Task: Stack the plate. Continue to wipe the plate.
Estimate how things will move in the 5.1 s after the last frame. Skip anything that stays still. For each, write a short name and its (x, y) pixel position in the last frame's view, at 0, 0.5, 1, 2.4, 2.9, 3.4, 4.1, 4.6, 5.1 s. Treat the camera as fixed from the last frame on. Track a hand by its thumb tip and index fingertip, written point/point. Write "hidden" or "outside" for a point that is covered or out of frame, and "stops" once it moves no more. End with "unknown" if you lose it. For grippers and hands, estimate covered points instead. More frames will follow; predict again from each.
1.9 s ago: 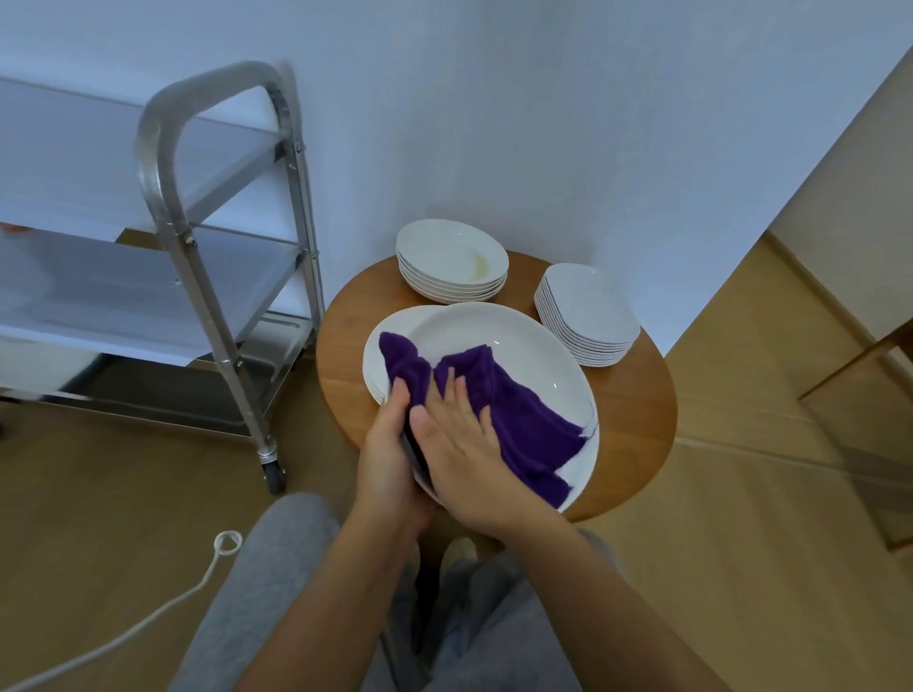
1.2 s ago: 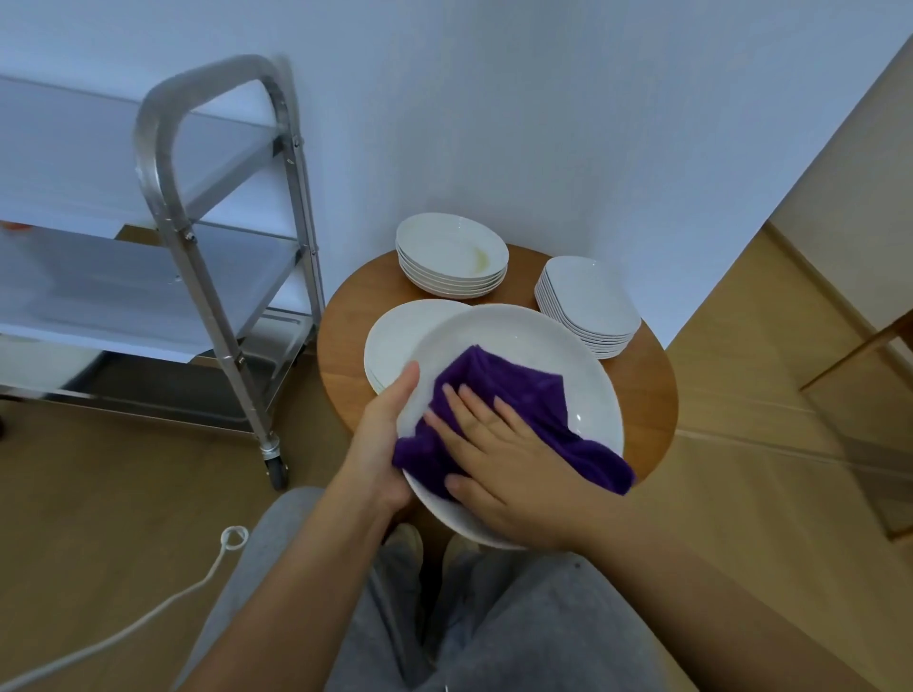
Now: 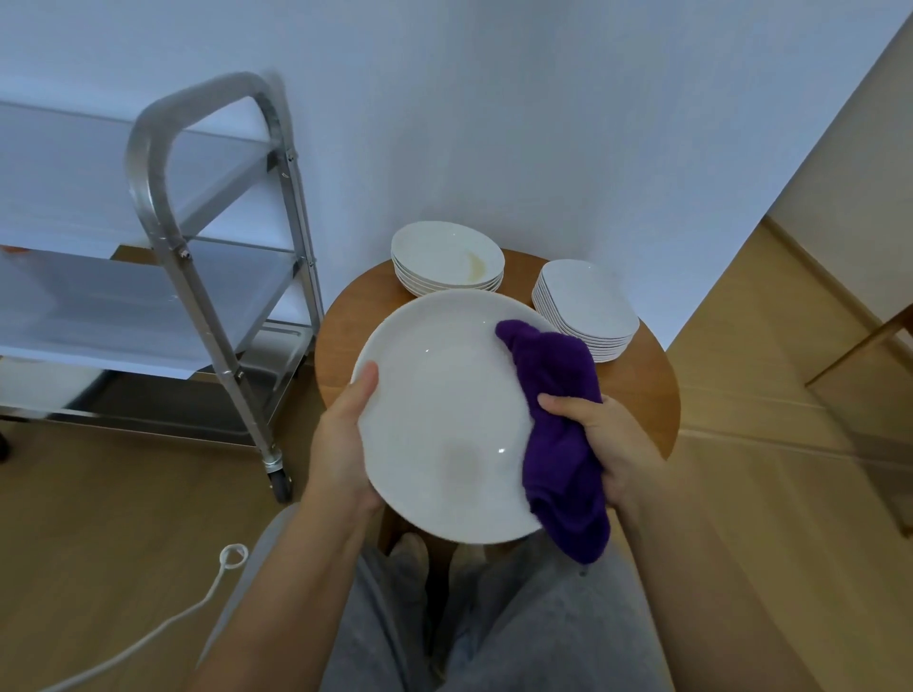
purple cloth: (561, 435) (564, 421) (548, 435) (585, 455) (635, 351) (520, 351) (490, 361) (541, 390) (568, 390)
round white plate: (464, 417) (488, 379) (484, 383) (490, 427) (472, 381) (496, 387) (465, 389) (476, 316) (477, 378)
left hand: (373, 366)/(398, 357) (388, 338)/(393, 335) (386, 343)/(394, 347) (459, 442)/(418, 380) (436, 339)/(409, 357) (425, 308)/(437, 370) (417, 306)/(421, 353) (359, 287)/(400, 314) (389, 315)/(436, 304)
right hand: (527, 403)/(532, 391) (545, 386)/(563, 380) (526, 406)/(544, 399) (540, 427)/(548, 440) (655, 324)/(657, 312) (458, 352)/(512, 283) (475, 330)/(487, 271) (577, 322)/(586, 306) (565, 303)/(580, 282)

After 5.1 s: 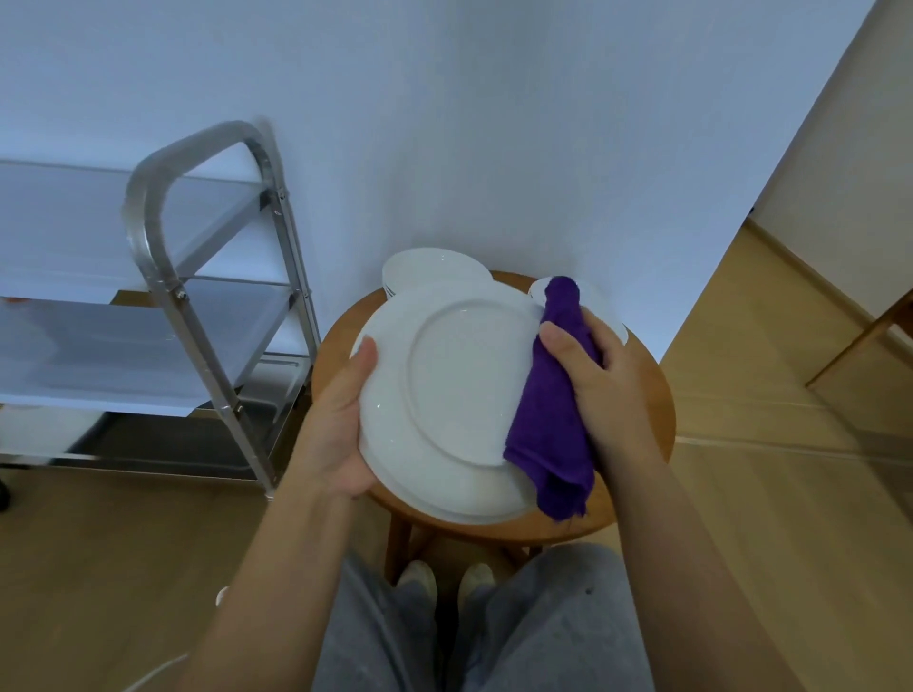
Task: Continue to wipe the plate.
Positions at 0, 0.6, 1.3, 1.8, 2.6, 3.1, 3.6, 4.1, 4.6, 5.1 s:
purple cloth: (553, 407) (506, 440) (481, 451) (516, 438) (512, 510) (524, 452) (512, 449) (518, 396) (479, 355) (478, 364)
round white plate: (464, 399) (470, 404) (441, 390) (491, 360) (455, 405) (443, 386) (430, 386) stops
left hand: (376, 344)/(420, 331) (439, 381)/(436, 360) (366, 356)/(407, 341) (506, 420)/(510, 421) (377, 404)/(370, 398) (372, 382)/(365, 378) (363, 383)/(348, 374) (401, 339)/(388, 334) (420, 284)/(401, 291) (402, 291)/(400, 289)
right hand: (543, 323)/(558, 302) (517, 349)/(533, 316) (472, 426)/(486, 385) (555, 339)/(520, 344) (514, 414)/(514, 397) (510, 391)/(534, 361) (493, 394)/(517, 362) (504, 335)/(522, 317) (464, 304)/(474, 297) (485, 306)/(495, 306)

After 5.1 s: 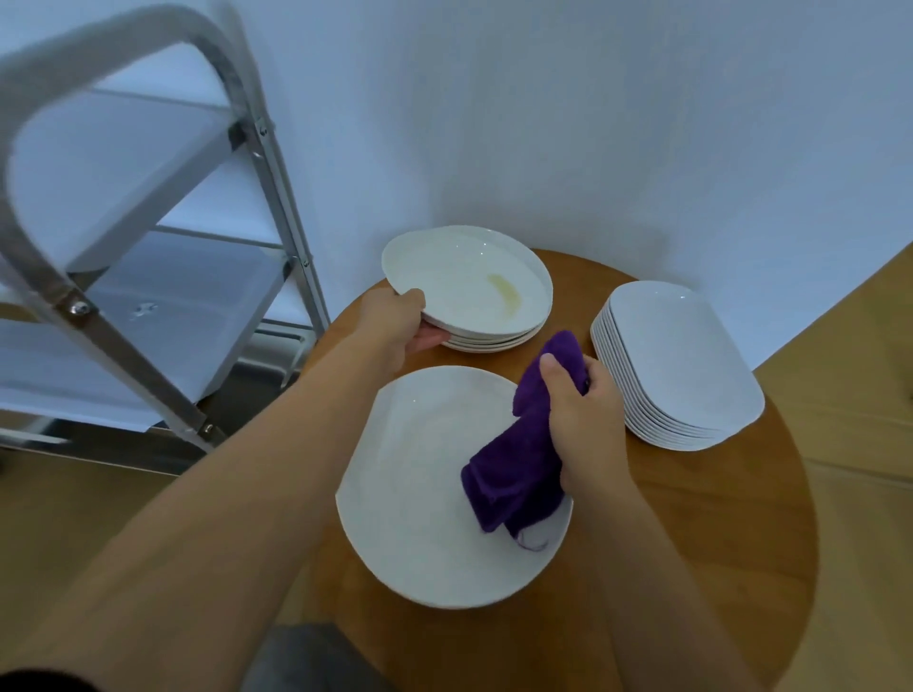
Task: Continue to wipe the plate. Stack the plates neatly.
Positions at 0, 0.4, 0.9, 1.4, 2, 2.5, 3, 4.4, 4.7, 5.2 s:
purple cloth: (528, 442) (539, 493) outside outside outside outside outside outside outside outside
round white plate: (468, 280) (499, 338) (510, 640) outside outside outside outside outside outside outside
left hand: (419, 303)/(417, 295) (421, 375)/(430, 372) (374, 564)/(392, 518) (349, 675)/(390, 655) outside/(363, 667) outside/(391, 647) (319, 689)/(415, 674) (210, 639)/(279, 597) (307, 675)/(276, 592) (242, 653)/(257, 615)
right hand: (547, 350)/(561, 348) (575, 380)/(584, 377) outside/(626, 620) (581, 679)/(661, 544) outside/(334, 645) outside outside outside outside outside

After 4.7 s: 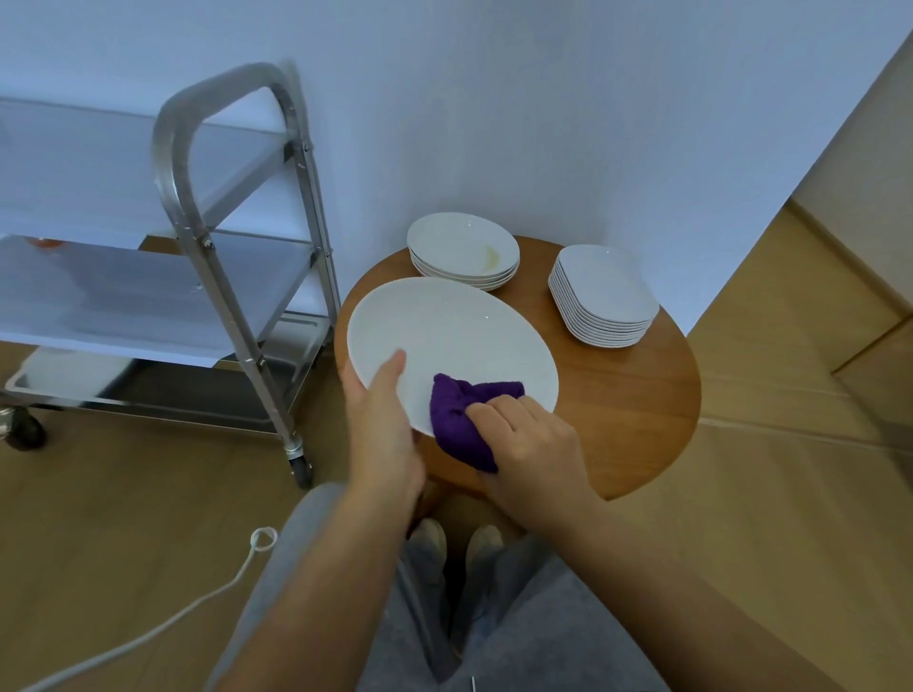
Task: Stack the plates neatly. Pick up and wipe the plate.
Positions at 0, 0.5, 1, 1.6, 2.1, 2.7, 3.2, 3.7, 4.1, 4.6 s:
purple cloth: (468, 418) (503, 434) (478, 417) (583, 440) (572, 353) (480, 392) (512, 363) (503, 444) (577, 412) (554, 454)
round white plate: (452, 362) (447, 386) (470, 357) (471, 373) (488, 411) (468, 385) (474, 381) (451, 358) (518, 354) (497, 369)
left hand: (396, 353)/(371, 340) (369, 333)/(372, 325) (399, 361)/(384, 332) (364, 337)/(425, 338) (442, 344)/(445, 360) (378, 343)/(404, 358) (398, 333)/(418, 351) (407, 331)/(405, 349) (539, 412)/(472, 413) (441, 350)/(409, 325)
right hand: (460, 455)/(470, 417) (514, 457)/(506, 425) (481, 442)/(486, 411) (544, 414)/(542, 359) (556, 316)/(565, 284) (458, 453)/(475, 389) (467, 355)/(509, 297) (513, 393)/(508, 375) (652, 295)/(564, 317) (562, 387)/(572, 372)

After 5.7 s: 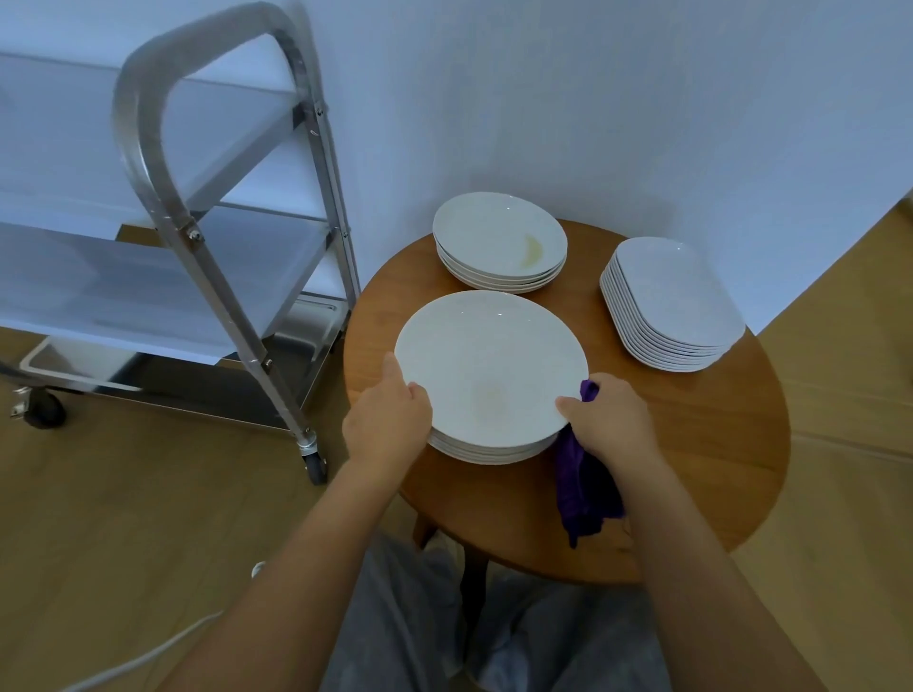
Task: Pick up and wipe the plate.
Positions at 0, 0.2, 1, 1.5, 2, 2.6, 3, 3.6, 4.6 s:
purple cloth: (585, 471) (582, 473) (600, 334) (597, 340) (593, 311) (649, 584) (676, 486) (549, 478) (542, 562)
round white plate: (491, 370) (491, 369) (487, 338) stops
round white plate: (499, 234) (499, 234) (501, 231) (500, 228) (529, 184) (549, 447) (515, 485) (575, 543) (579, 590)
left hand: (406, 372)/(386, 344) (408, 373)/(385, 343) (472, 239)/(450, 256) (450, 243)/(451, 248) (468, 221)/(474, 221) (434, 406)/(448, 398) (388, 425)/(416, 419) (432, 453)/(477, 451) (452, 464)/(502, 453)
right hand: (561, 392)/(575, 383) (562, 394)/(574, 385) (584, 268)/(601, 240) (583, 276)/(597, 253) (643, 242)/(638, 254) (641, 456)/(643, 443) (569, 496)/(684, 412) (449, 493)/(470, 410) (472, 599)/(443, 476)

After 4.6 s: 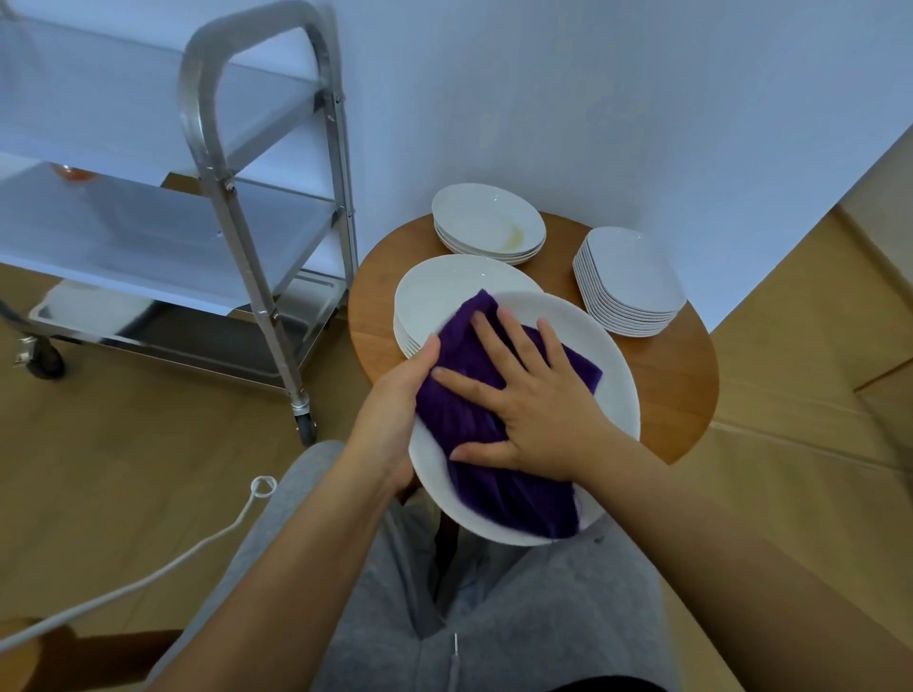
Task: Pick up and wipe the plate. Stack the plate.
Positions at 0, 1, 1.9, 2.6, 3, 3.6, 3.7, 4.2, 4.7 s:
purple cloth: (502, 417) (508, 402) (560, 395) (581, 413) (569, 438) (646, 428) (699, 390) (533, 254) (573, 277)
round white plate: (525, 418) (508, 284) (496, 327) (509, 376) (504, 394) (513, 342) (498, 320) (518, 272) (490, 277)
left hand: (442, 339)/(479, 339) (413, 291)/(428, 298) (413, 344)/(417, 345) (429, 349)/(437, 344) (426, 281)/(464, 296) (432, 236)/(442, 262) (407, 229)/(416, 262) (431, 256)/(464, 272) (398, 244)/(431, 275)
right hand: (449, 442)/(433, 354) (476, 373)/(487, 376) (537, 369)/(553, 361) (556, 385)/(574, 377) (530, 428)/(529, 432) (629, 405)/(630, 391) (700, 367)/(729, 359) (505, 270)/(549, 215) (555, 291)/(575, 252)

